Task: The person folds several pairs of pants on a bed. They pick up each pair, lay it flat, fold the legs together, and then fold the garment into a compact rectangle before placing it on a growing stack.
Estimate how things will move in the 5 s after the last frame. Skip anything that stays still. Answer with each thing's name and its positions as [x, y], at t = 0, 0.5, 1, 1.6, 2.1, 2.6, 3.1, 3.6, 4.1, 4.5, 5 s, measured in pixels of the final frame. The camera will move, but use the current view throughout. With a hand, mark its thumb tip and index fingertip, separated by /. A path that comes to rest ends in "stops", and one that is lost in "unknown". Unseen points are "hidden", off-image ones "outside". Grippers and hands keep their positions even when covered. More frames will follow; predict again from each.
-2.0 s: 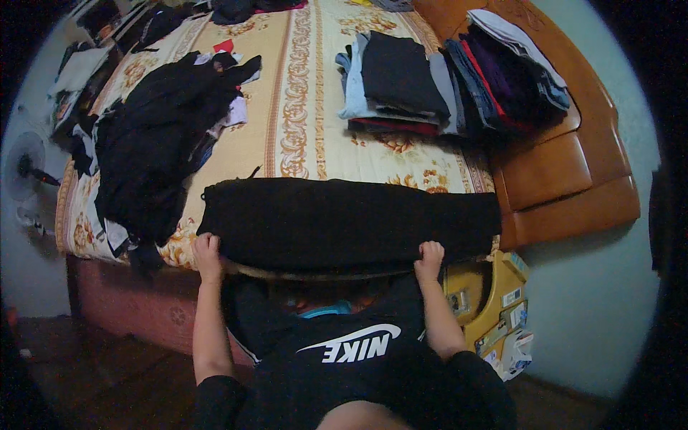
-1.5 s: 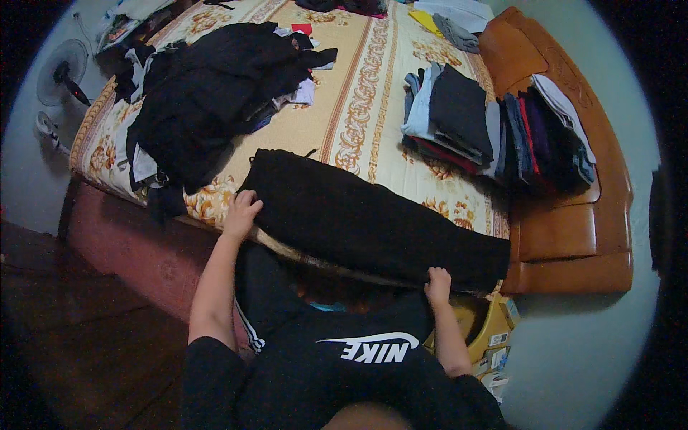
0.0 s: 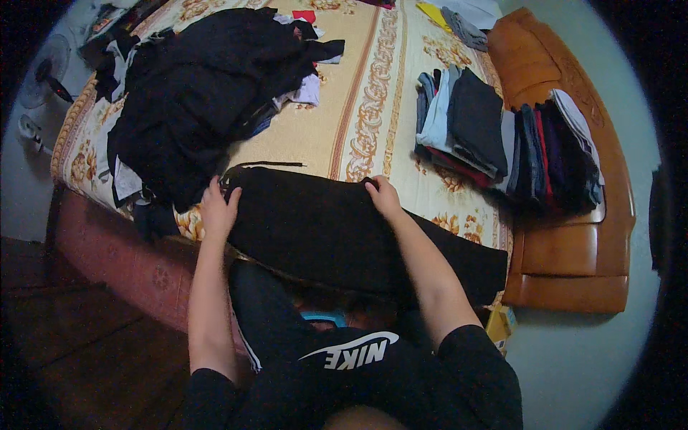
black drawstring pants: [339, 233] [364, 243] [401, 252] [409, 252] [414, 255] [409, 256] [391, 240] [364, 234] [345, 229] [350, 229] [341, 232]
left hand: [240, 193]/[217, 177] [279, 234]/[270, 211] [345, 284]/[357, 258] [346, 275]/[362, 264] [365, 297]/[384, 269] [377, 302]/[395, 272] [391, 239]/[382, 243] [360, 240]/[346, 224] [367, 245]/[360, 220] [384, 258]/[387, 232] [336, 264]/[337, 240]
right hand: [366, 186]/[373, 178] [367, 291]/[382, 266] [459, 277]/[470, 285] [470, 288]/[468, 293] [489, 285]/[486, 285] [499, 283]/[491, 274] [387, 270]/[397, 248] [428, 263]/[443, 256] [430, 258]/[438, 255] [410, 265]/[429, 248] [370, 260]/[383, 234]

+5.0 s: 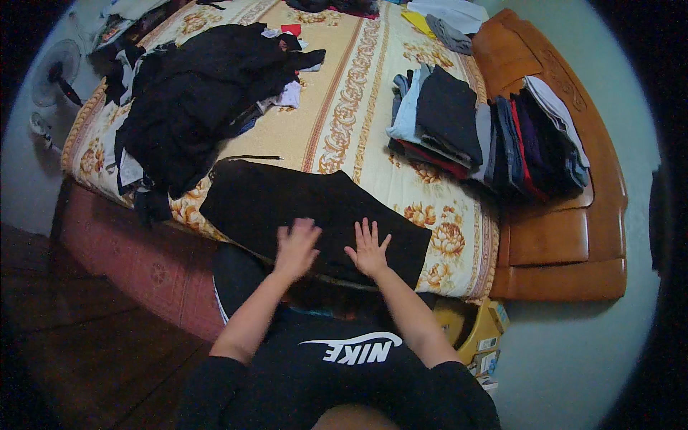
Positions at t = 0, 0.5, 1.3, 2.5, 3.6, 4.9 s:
black drawstring pants: [317, 220] [318, 219] [362, 229] [378, 224] [353, 218] [345, 222]
left hand: [311, 250]/[312, 226] [225, 208]/[218, 211] [330, 218]/[315, 187] [333, 218]/[324, 204] [341, 205]/[338, 178] [275, 213]/[287, 215]
right hand: [346, 248]/[358, 224] [345, 247]/[357, 222] [355, 241]/[350, 228] [415, 242]/[418, 232] [367, 215]/[388, 196] [380, 251]/[380, 251]

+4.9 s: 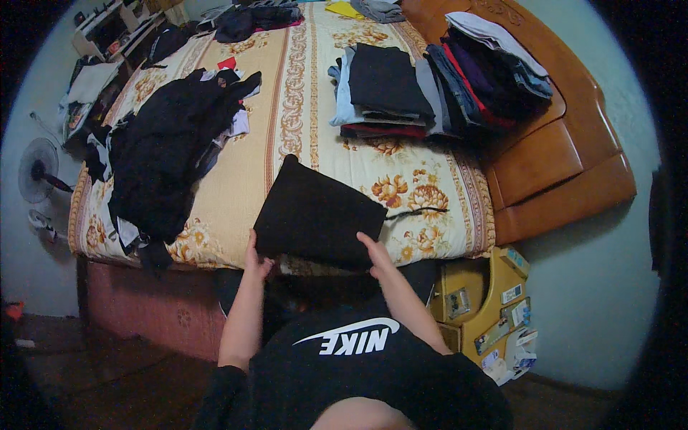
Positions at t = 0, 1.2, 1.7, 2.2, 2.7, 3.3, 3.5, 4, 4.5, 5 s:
black drawstring pants: [317, 218] [323, 202] outside [510, 39] stops
black trousers: [163, 145] [163, 145] [163, 145] [163, 145] [163, 145] [163, 145] [159, 149] [206, 150] [216, 161] [227, 162]
left hand: [252, 231]/[266, 229] [291, 209]/[297, 201] outside [312, 193]/[317, 193] [268, 233]/[272, 231] [161, 181]/[136, 187] [148, 180]/[142, 186] [287, 171]/[293, 184] [227, 193]/[216, 185] [178, 186]/[173, 183]
right hand: [358, 234]/[363, 234] [357, 219]/[351, 211] [560, 23]/[548, 14] [530, 58]/[527, 62] [380, 166]/[386, 152] [307, 245]/[315, 215] unknown

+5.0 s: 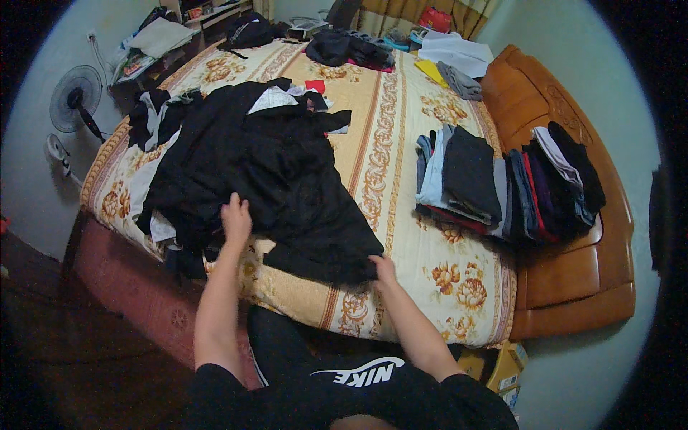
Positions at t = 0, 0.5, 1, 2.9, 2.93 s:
black trousers: [296, 193] [375, 241] [390, 270] [409, 239] [404, 241]
left hand: [244, 203]/[238, 196] [414, 225]/[423, 228] [408, 280]/[406, 280] [329, 200]/[336, 197] [318, 209]/[324, 207]
right hand: [370, 256]/[374, 250] [448, 289]/[437, 283] [422, 291]/[411, 286] [453, 290]/[458, 281] [441, 295]/[444, 286]

